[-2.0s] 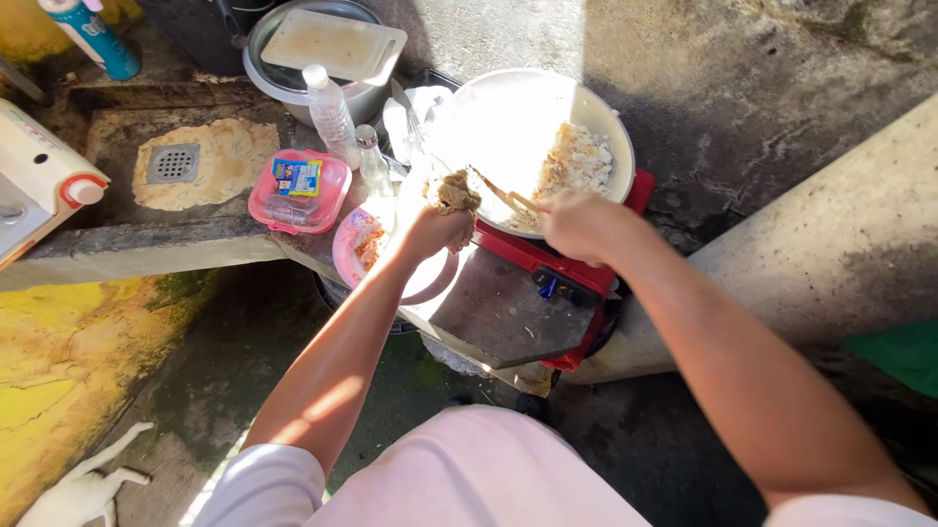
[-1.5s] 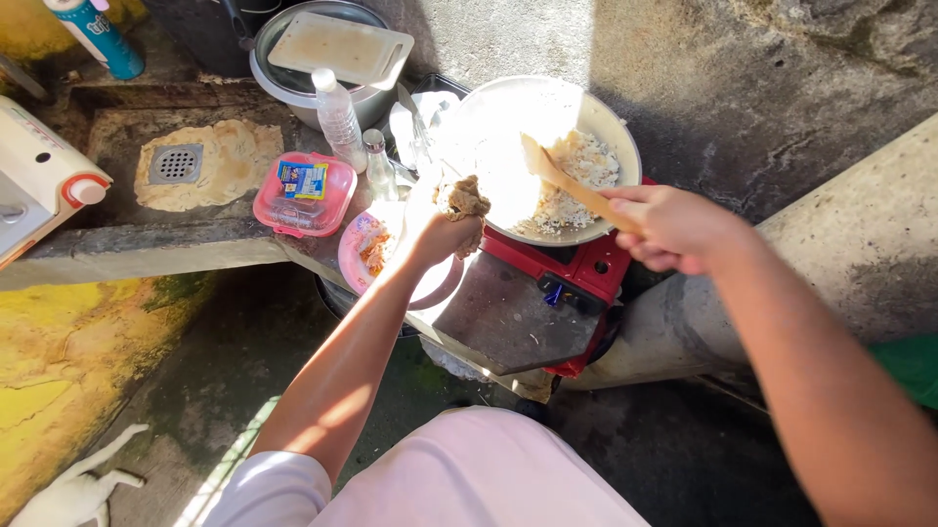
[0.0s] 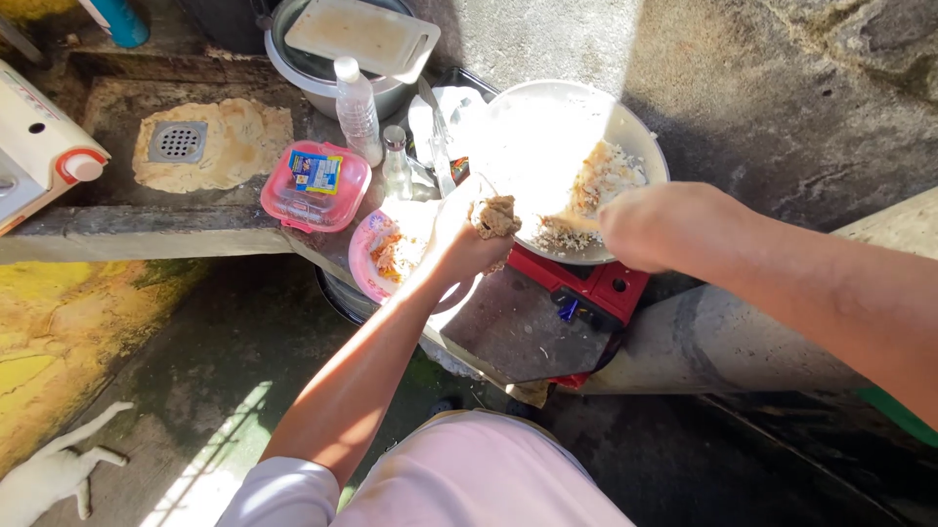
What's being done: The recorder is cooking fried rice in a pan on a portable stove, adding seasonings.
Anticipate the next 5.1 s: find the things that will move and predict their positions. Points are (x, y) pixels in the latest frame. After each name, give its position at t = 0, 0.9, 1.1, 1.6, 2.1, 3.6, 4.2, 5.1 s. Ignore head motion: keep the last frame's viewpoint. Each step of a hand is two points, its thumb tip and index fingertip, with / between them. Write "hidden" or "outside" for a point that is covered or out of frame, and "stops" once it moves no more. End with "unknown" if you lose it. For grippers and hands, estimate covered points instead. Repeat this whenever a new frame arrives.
wooden spatula: (583, 222) (681, 229) (745, 215) (664, 186) (681, 192) (671, 219) (611, 238) (601, 253)
crumpled brown cloth: (494, 218) (479, 209) (479, 211) (480, 209) (469, 202) (477, 198) (473, 200) (479, 209)
frying pan of rice: (567, 171) (573, 172) (577, 173) (583, 176) (584, 176) (592, 180) (584, 182) (584, 182)
left hand: (511, 239)/(511, 234) (491, 233)/(484, 199) (491, 235)/(479, 193) (491, 235)/(488, 199) (492, 216)/(483, 199) (492, 208)/(472, 185) (485, 207)/(471, 181) (493, 219)/(471, 183)
right hand: (644, 245)/(628, 230) (708, 228)/(700, 228) (784, 218)/(769, 209) (689, 200)/(667, 180) (734, 214)/(720, 205) (742, 213)/(698, 214) (653, 279)/(649, 276) (636, 272)/(650, 283)

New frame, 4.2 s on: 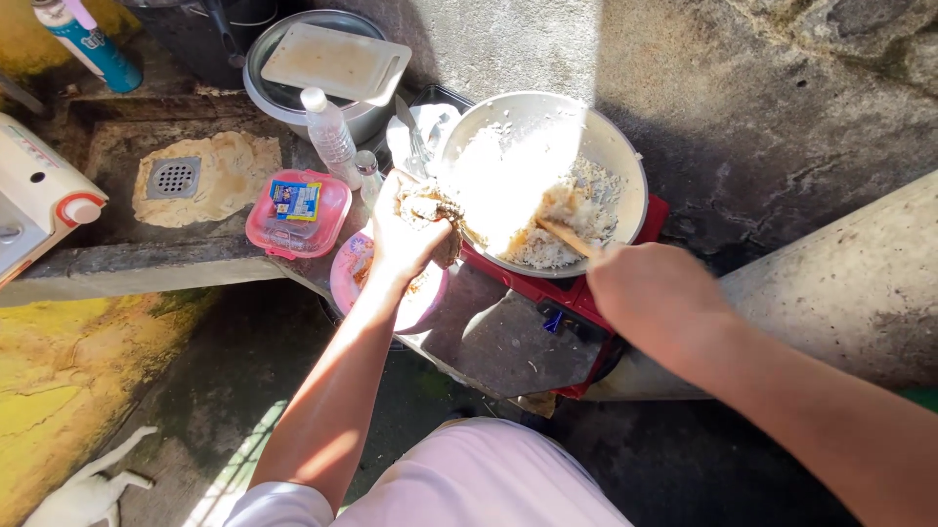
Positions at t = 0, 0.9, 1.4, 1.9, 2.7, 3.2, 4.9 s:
wooden spatula: (572, 240) (559, 258) (593, 190) (644, 267) (606, 241) (615, 260) hidden
crumpled brown cloth: (431, 212) (440, 220) (444, 218) (442, 220) (444, 219) (433, 212) (555, 205)
frying pan of rice: (542, 184) (544, 184) (541, 185) (542, 182) (545, 183) (556, 177) (625, 205)
left hand: (445, 218)/(427, 193) (455, 229)/(431, 194) (457, 230)/(435, 193) (456, 231)/(433, 199) (459, 232)/(436, 195) (454, 227)/(419, 185) (563, 231)/(555, 181)
right hand: (616, 280)/(615, 277) (593, 275)/(614, 285) (630, 205)/(630, 222) (706, 279)/(691, 267) (665, 273)/(659, 258) (663, 301)/(651, 277) unknown

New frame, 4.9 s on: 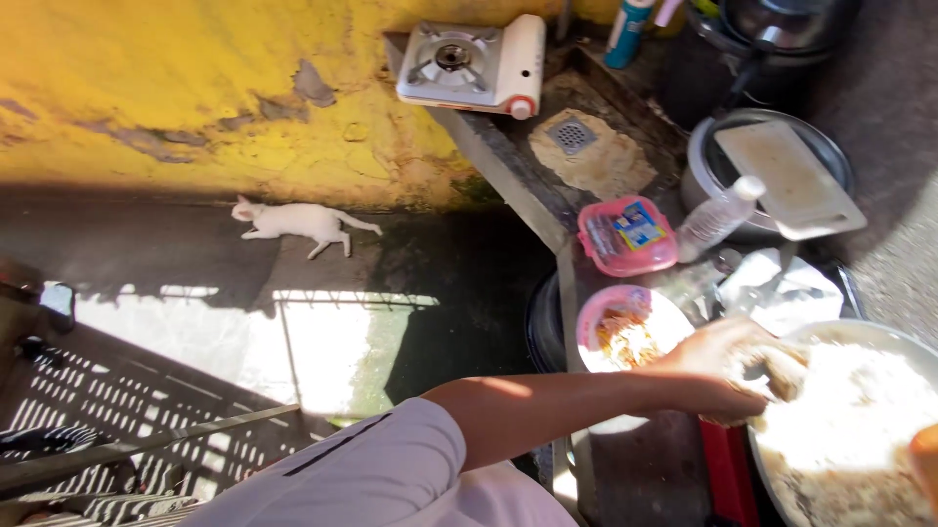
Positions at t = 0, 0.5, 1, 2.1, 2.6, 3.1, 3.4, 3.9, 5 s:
wooden spatula: hidden hidden outside (884, 385) (890, 394) (841, 388) (834, 413) (802, 356) (845, 392)
crumpled brown cloth: (765, 373) (696, 308) (667, 306) (658, 303) (660, 298) (658, 301) stops
frying pan of rice: (857, 432) (812, 334) (792, 314) (799, 333) (796, 331) (791, 334) (795, 335) (795, 332) (789, 329)
left hand: (758, 404)/(780, 350) (705, 335)/(709, 301) (679, 328)/(675, 301) (668, 322)/(667, 293) stops

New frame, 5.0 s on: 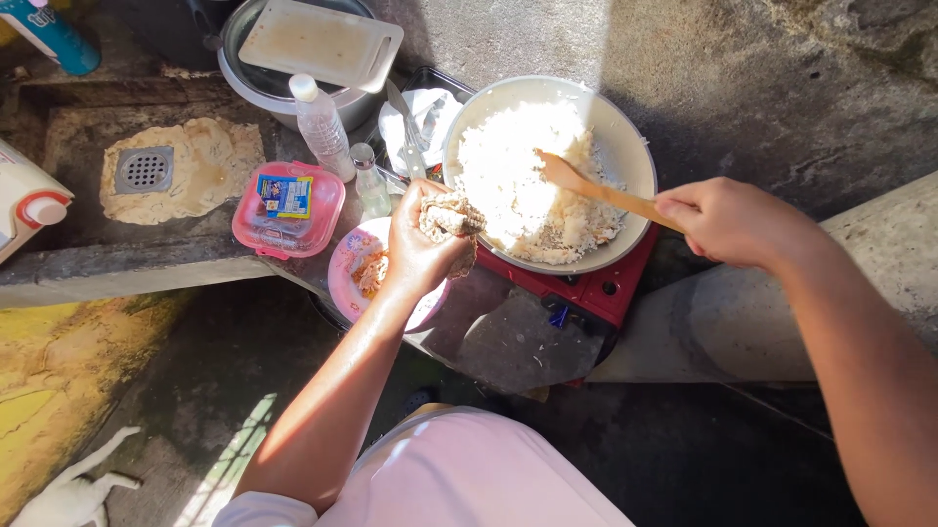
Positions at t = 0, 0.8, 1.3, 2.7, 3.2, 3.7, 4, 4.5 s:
wooden spatula: (613, 196) (553, 181) (706, 205) (626, 191) (670, 179) (652, 145) (598, 115) (562, 139)
right hand: (660, 207)/(656, 207) (587, 205)/(590, 206) (750, 214)/(731, 202) (667, 218)/(673, 222) (718, 195)/(700, 181) (695, 153)/(687, 157) (648, 118)/(637, 106) (620, 139)/(598, 117)

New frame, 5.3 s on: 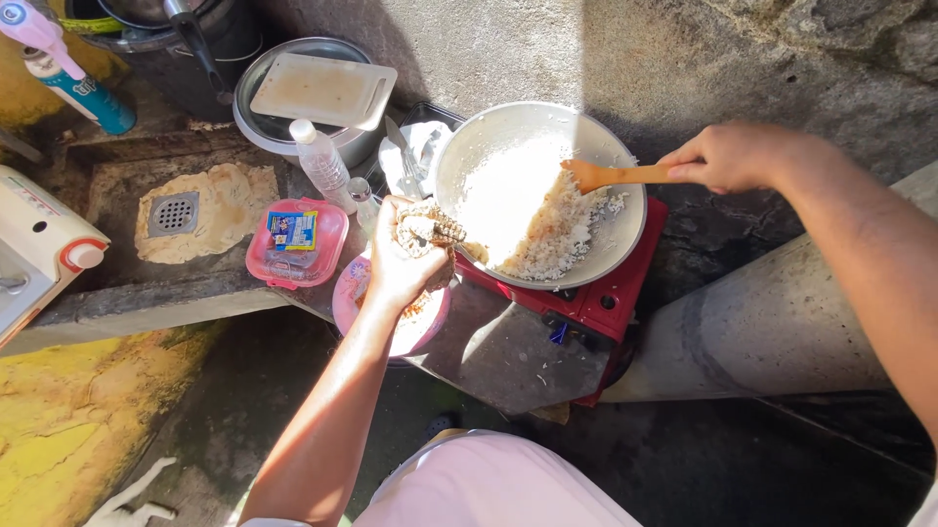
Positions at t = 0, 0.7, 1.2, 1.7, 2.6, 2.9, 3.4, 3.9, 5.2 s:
wooden spatula: (633, 174) (609, 225) (585, 241) (548, 254) (574, 252) (615, 187) (610, 267) (566, 243) (583, 252)
crumpled brown cloth: (428, 231) (461, 268) (464, 269) (466, 272) (451, 260) (449, 251) (450, 256) (449, 259) (462, 266)
left hand: (445, 247)/(421, 214) (478, 285)/(459, 248) (484, 284)/(462, 257) (487, 289)/(465, 260) (469, 277)/(454, 242) (467, 275)/(449, 236) (470, 277)/(454, 242) (467, 278)/(454, 245) (482, 291)/(484, 261)
right hand: (673, 178)/(663, 165) (645, 254)/(624, 230) (647, 244)/(645, 286) (537, 245)/(550, 278) (596, 229)/(600, 270) (696, 160)/(664, 194) (617, 229)/(620, 274) (559, 219)/(575, 262) (592, 227)/(602, 269)

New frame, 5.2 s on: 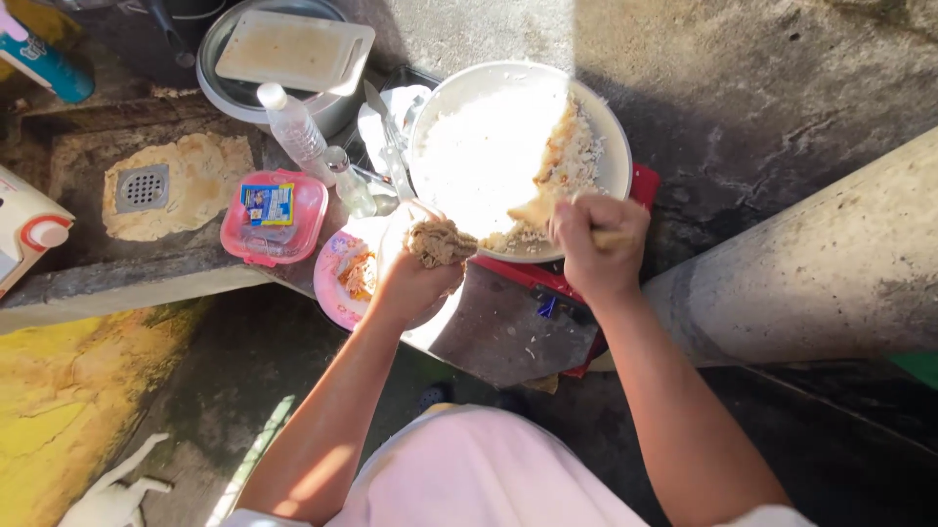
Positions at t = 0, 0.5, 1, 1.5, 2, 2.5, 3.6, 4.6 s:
wooden spatula: (557, 224) (566, 213) (563, 210) (551, 213) (538, 207) (570, 174) (548, 228) (551, 190)
crumpled brown cloth: (438, 243) (441, 241) (439, 242) (435, 242) (433, 242) (438, 248) (445, 261) (448, 251)
frying pan of rice: (520, 161) (522, 160) (514, 161) (508, 158) (506, 158) (499, 165) (492, 172) (494, 164)
left hand: (459, 268)/(460, 237) (460, 268)/(461, 241) (459, 266)/(447, 221) (458, 268)/(448, 233) (453, 269)/(447, 227) (461, 271)/(439, 239) (469, 273)/(442, 245) (474, 271)/(447, 246)
right hand: (565, 197)/(576, 241) (574, 191)/(587, 232) (565, 185)/(577, 228) (565, 183)/(574, 226) (532, 174)/(549, 219) (590, 117)/(598, 169) (548, 175)/(565, 229) (553, 156)/(564, 208)

